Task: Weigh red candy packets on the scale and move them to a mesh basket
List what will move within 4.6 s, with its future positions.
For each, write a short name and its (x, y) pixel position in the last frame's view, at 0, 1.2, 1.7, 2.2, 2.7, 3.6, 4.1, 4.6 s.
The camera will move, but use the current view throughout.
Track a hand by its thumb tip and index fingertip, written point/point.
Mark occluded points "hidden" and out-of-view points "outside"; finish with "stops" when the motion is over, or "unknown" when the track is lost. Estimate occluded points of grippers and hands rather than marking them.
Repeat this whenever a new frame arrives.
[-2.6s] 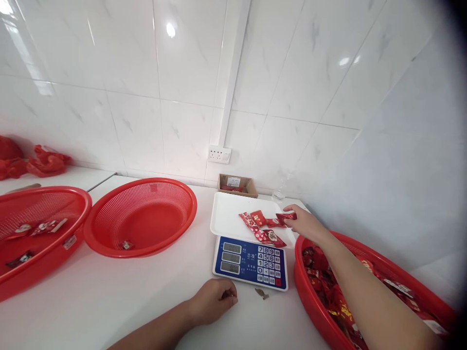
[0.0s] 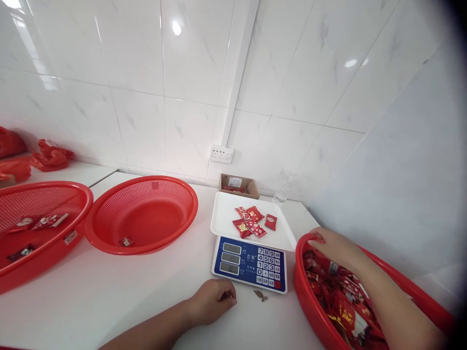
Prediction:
red and white patterned packet: hidden hidden hidden hidden (324, 258) (336, 253) (335, 249) (329, 252)
left hand: (233, 301)/(236, 304) (233, 302)/(236, 302) (233, 302)/(236, 303) (233, 297)/(234, 301) (234, 296)/(234, 302) (235, 294)/(233, 301) (234, 296)/(234, 302) (242, 292)/(244, 296)

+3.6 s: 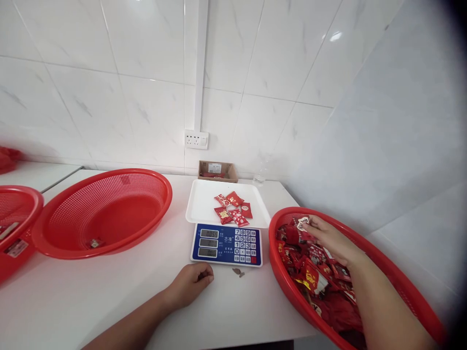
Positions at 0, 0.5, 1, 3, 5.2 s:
left hand: (211, 277)/(211, 283) (211, 278)/(212, 283) (216, 275)/(219, 277) (152, 192)/(151, 186) (137, 211)/(136, 198)
right hand: (301, 222)/(296, 219) (299, 221)/(297, 218) (284, 225)/(287, 212) (261, 236)/(255, 228) unknown

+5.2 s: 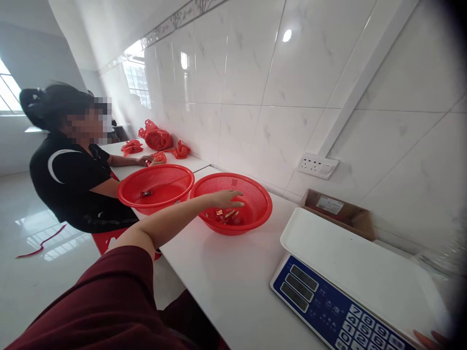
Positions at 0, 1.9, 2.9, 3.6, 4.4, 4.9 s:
small dark red and gold candy: hidden hidden (364, 259) (350, 256) stops
slim red and white candy: hidden hidden (415, 301) (403, 306) (399, 302) (399, 302)
left hand: (245, 206)/(244, 196) (301, 345)/outside (300, 342)/outside (300, 344)/outside stops

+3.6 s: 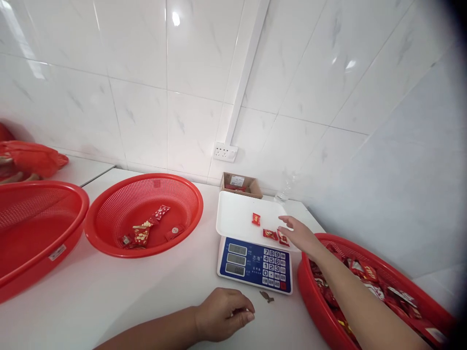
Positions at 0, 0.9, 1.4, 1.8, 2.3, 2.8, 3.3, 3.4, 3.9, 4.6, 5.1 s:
slim red and white candy: (283, 237) (282, 237) (282, 237) (282, 237) (282, 237) (282, 237) (282, 237) (283, 232) (264, 228) stops
red, yellow and white packet: hidden hidden (357, 322) (357, 322) (358, 318) (348, 260) (275, 217) (275, 217) (275, 217) (257, 214) (260, 215)

